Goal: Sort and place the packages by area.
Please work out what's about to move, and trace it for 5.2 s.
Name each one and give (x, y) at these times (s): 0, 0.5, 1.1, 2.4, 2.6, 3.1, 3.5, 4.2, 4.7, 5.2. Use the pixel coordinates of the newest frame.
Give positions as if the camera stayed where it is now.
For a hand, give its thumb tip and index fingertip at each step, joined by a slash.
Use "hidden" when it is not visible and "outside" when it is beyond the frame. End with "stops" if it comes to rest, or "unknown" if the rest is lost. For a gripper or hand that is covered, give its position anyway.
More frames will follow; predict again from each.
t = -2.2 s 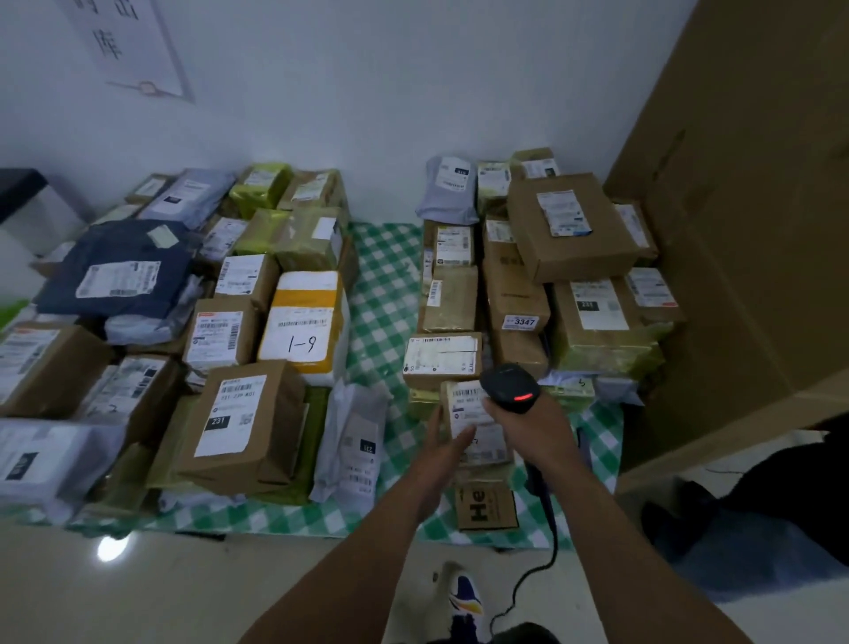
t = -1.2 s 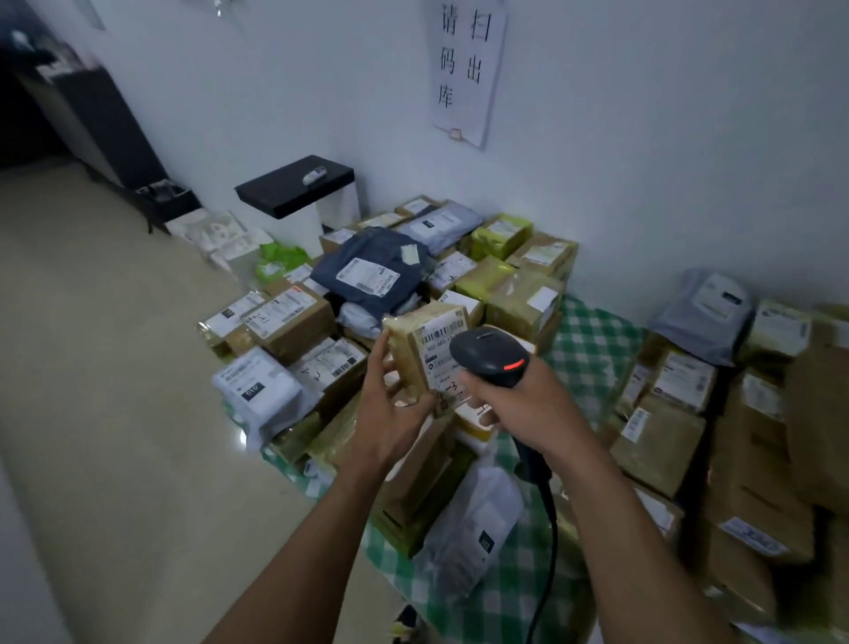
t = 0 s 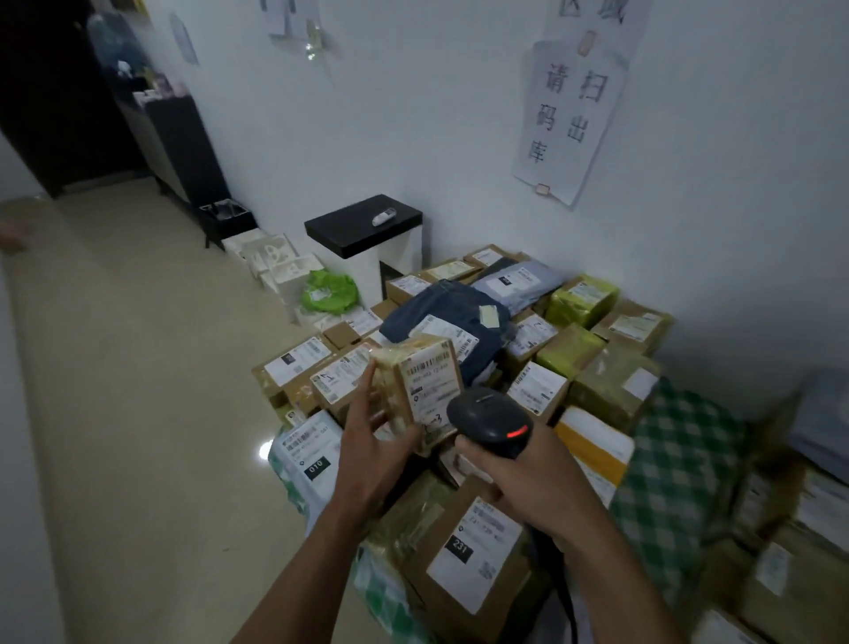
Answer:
black handheld barcode scanner: (491, 422) (707, 475) (764, 606) outside outside outside (810, 593) (734, 520) (706, 503) (717, 510)
small taped box marked 4-3: (419, 392) (608, 478) (646, 569) (631, 566) stops
small brown box with a wide white label: (723, 628) (723, 628) (723, 628) outside outside (707, 570) (656, 472) (632, 409) (613, 414) (613, 420)
left hand: (424, 422)/(374, 360) (588, 489)/(575, 443) (642, 585)/(639, 524) outside/(729, 630) outside/(735, 630) (729, 633)/(666, 544) (647, 508)/(619, 462) (609, 395)/(608, 369) (600, 393)/(600, 371) (597, 398)/(597, 374)
right hand: (454, 439)/(466, 421) (664, 461)/(691, 460) (725, 597)/(748, 594) outside outside (770, 625)/(767, 616) (759, 587)/(765, 574) (694, 532)/(708, 532) (677, 516)/(680, 491) (682, 520)/(686, 496)

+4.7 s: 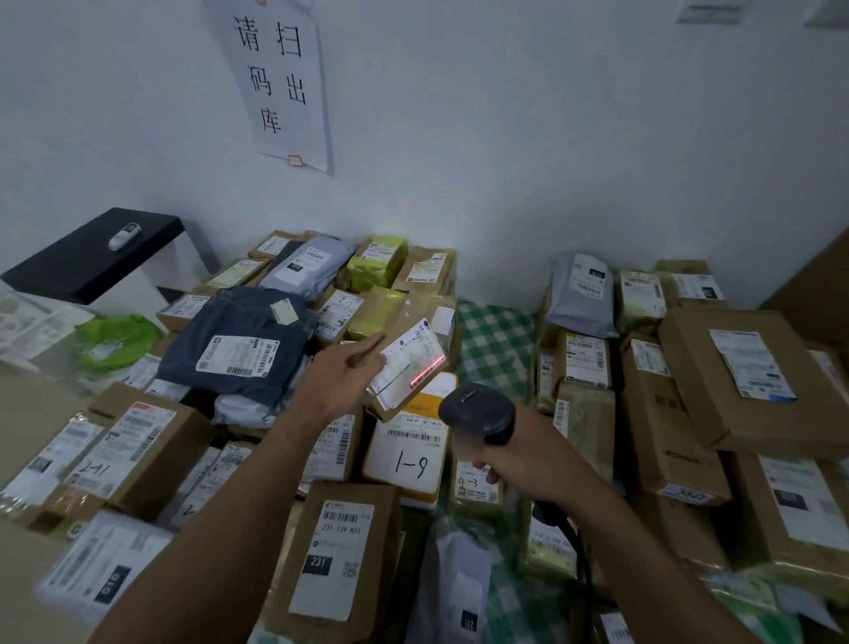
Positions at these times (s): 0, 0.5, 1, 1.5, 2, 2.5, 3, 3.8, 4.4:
black handheld barcode scanner: (478, 414) (485, 416) (569, 451) (598, 462) (615, 469) (639, 500) (600, 522) (594, 572) (543, 547)
small brown box with a wide white label: (403, 367) (405, 372) (495, 456) (484, 443) (474, 441) stops
long yellow-taped box marked 4-2: (550, 539) (550, 539) (550, 539) (550, 539) (550, 539) (557, 527) (529, 554) (531, 557) (407, 389)
left hand: (383, 354)/(382, 332) (383, 360)/(380, 335) (489, 462)/(473, 431) (517, 477)/(517, 433) (493, 494)/(504, 455) (569, 562)/(552, 543) (516, 594)/(517, 578) (517, 578)/(495, 544) (434, 434)/(384, 376)
right hand: (460, 438)/(459, 414) (464, 439)/(464, 415) (540, 462)/(548, 434) (573, 474)/(575, 458) (591, 483)/(592, 475) (614, 510)/(616, 506) (568, 527)/(579, 512) (543, 606)/(569, 564) (505, 567)/(519, 546)

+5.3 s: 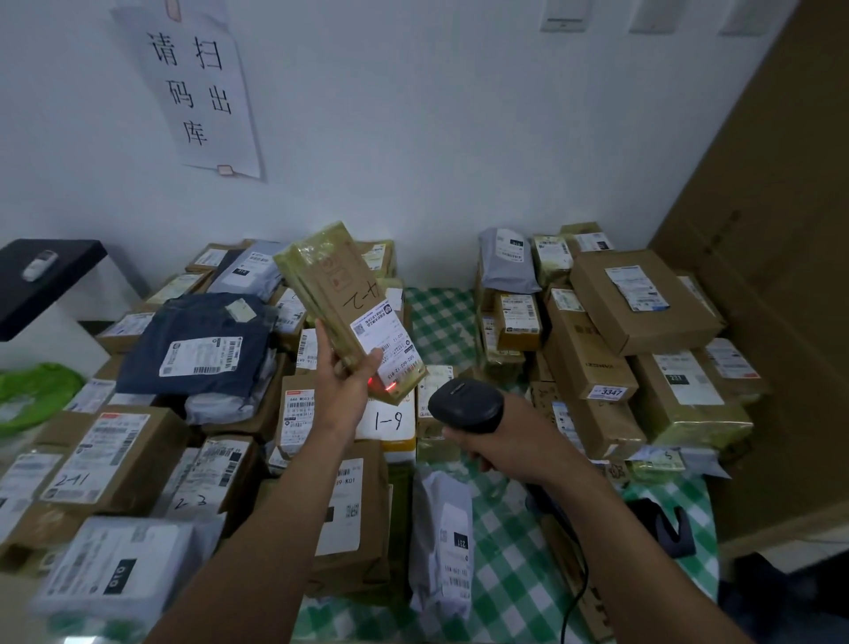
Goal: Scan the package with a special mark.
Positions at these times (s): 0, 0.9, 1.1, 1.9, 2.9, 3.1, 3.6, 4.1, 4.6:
black handheld barcode scanner: (467, 406) (500, 314) (497, 319) (502, 332) (542, 346) (549, 338) (540, 301) (528, 303) (503, 313)
long yellow-taped box marked 4-2: (350, 312) (436, 276) (443, 292) (432, 326) (434, 353) stops
taped brown box with a wraparound label: (515, 374) (515, 374) (515, 374) (515, 374) (492, 434) (504, 405) (493, 324) (475, 311) (448, 318)
left hand: (380, 355)/(323, 319) (448, 302)/(417, 273) (450, 308)/(439, 287) (449, 356)/(447, 334) (516, 408)/(485, 372) (526, 371)/(501, 349) (484, 299)/(484, 282) (488, 313)/(459, 291) (448, 303)/(439, 281)
right hand: (442, 429)/(447, 409) (480, 322)/(488, 310) (480, 326)/(485, 317) (485, 336)/(493, 330) (525, 351)/(530, 352) (530, 341)/(535, 339) (516, 309)/(513, 306) (507, 309)/(520, 298) (486, 324)/(496, 310)

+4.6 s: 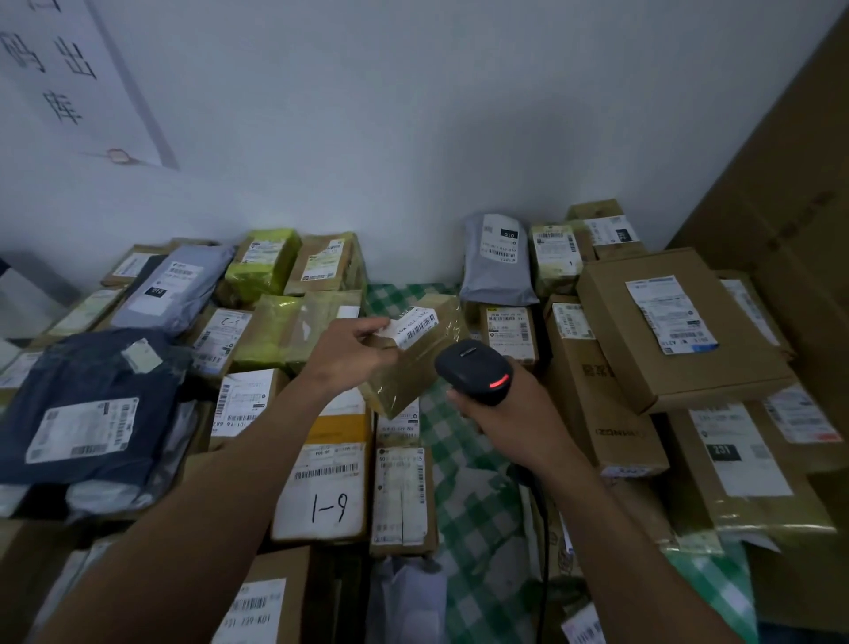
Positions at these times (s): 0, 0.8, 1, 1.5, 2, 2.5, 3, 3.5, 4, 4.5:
black handheld barcode scanner: (475, 372) (472, 378) (478, 370) (473, 257) (470, 279) (464, 287) (471, 288) (481, 293) (485, 292) (519, 286)
taped brown box with a wraparound label: (413, 353) (408, 363) (407, 350) (392, 269) (401, 264) (418, 303) (395, 299) (411, 297) (390, 295) (391, 300)
left hand: (400, 352)/(392, 314) (394, 361)/(388, 324) (391, 343)/(380, 317) (409, 288)/(377, 251) (413, 285)/(395, 247) (407, 308)/(406, 288) (419, 314)/(406, 310) (428, 313)/(426, 310) (416, 303)/(412, 312) (475, 273)/(470, 276)
right hand: (448, 394)/(467, 363) (446, 400)/(463, 367) (450, 391)/(463, 362) (446, 268)/(457, 256) (450, 287)/(457, 278) (445, 294)/(452, 290) (452, 295)/(459, 283) (461, 299)/(468, 290) (467, 302)/(472, 294) (494, 289)/(508, 285)

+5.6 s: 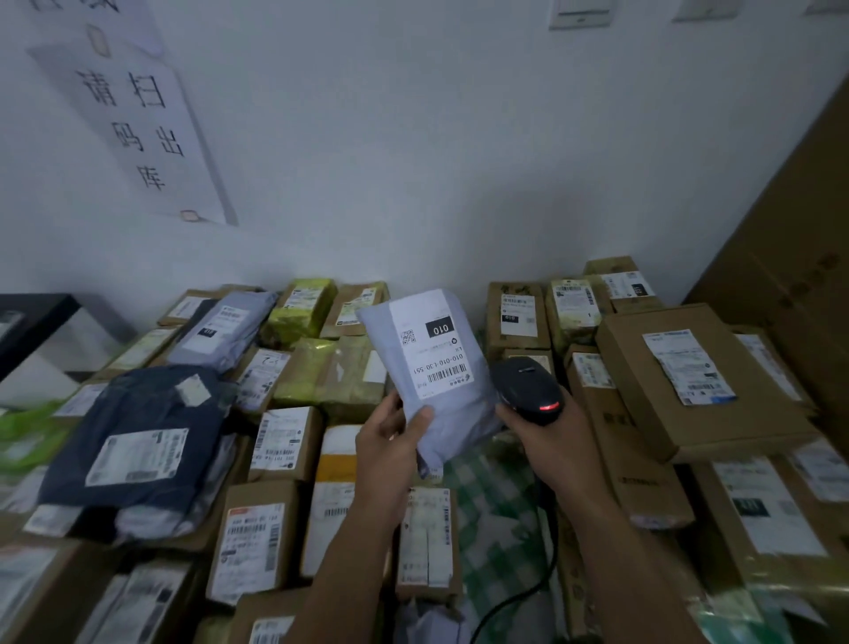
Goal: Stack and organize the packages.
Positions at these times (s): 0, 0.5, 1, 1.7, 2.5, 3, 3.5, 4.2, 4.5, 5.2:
black handheld barcode scanner: (528, 390) (486, 408) (480, 409) (483, 577) outside outside outside outside outside outside
grey plastic mailer labelled 010: (431, 376) (411, 357) (401, 358) (350, 618) outside outside outside stops
left hand: (431, 412)/(414, 387) (417, 391)/(398, 362) (408, 392)/(391, 365) (364, 603)/(358, 567) outside outside outside outside outside outside/(449, 611)
right hand: (495, 405)/(516, 374) (459, 424)/(464, 417) (453, 425)/(457, 415) (446, 593)/(454, 568) outside outside outside outside outside outside

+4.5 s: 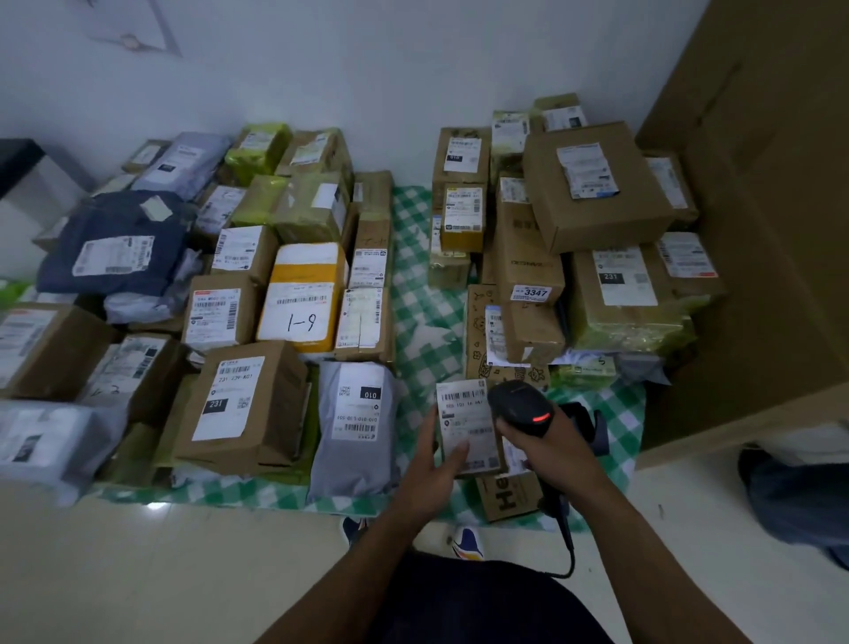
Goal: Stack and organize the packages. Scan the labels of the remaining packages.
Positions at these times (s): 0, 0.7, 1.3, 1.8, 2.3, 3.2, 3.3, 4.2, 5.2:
black handheld barcode scanner: (521, 408) (483, 362) (469, 361) (469, 361) (436, 369) (554, 423) (558, 431) (522, 416) (427, 330)
small brown box with barcode and QR label: (468, 428) (406, 356) (397, 349) (398, 355) (339, 397) (322, 401) stops
flat brown box printed He: (509, 486) (509, 486) (509, 486) (509, 486) (509, 486) (501, 460) (503, 459) (468, 463) (356, 295)
left hand: (476, 437)/(445, 404) (419, 377)/(356, 330) (414, 369)/(349, 325) (409, 374)/(350, 325) (344, 406)/(317, 364) (521, 478)/(459, 445) (527, 480)/(455, 444) (445, 474)/(435, 450) (329, 298)/(331, 279)
right hand: (494, 421)/(507, 398) (463, 380)/(461, 369) (445, 378)/(444, 360) (447, 381)/(445, 359) (415, 387)/(416, 366) (531, 437)/(534, 426) (536, 447)/(541, 437) (500, 436)/(507, 421) (416, 351)/(427, 338)

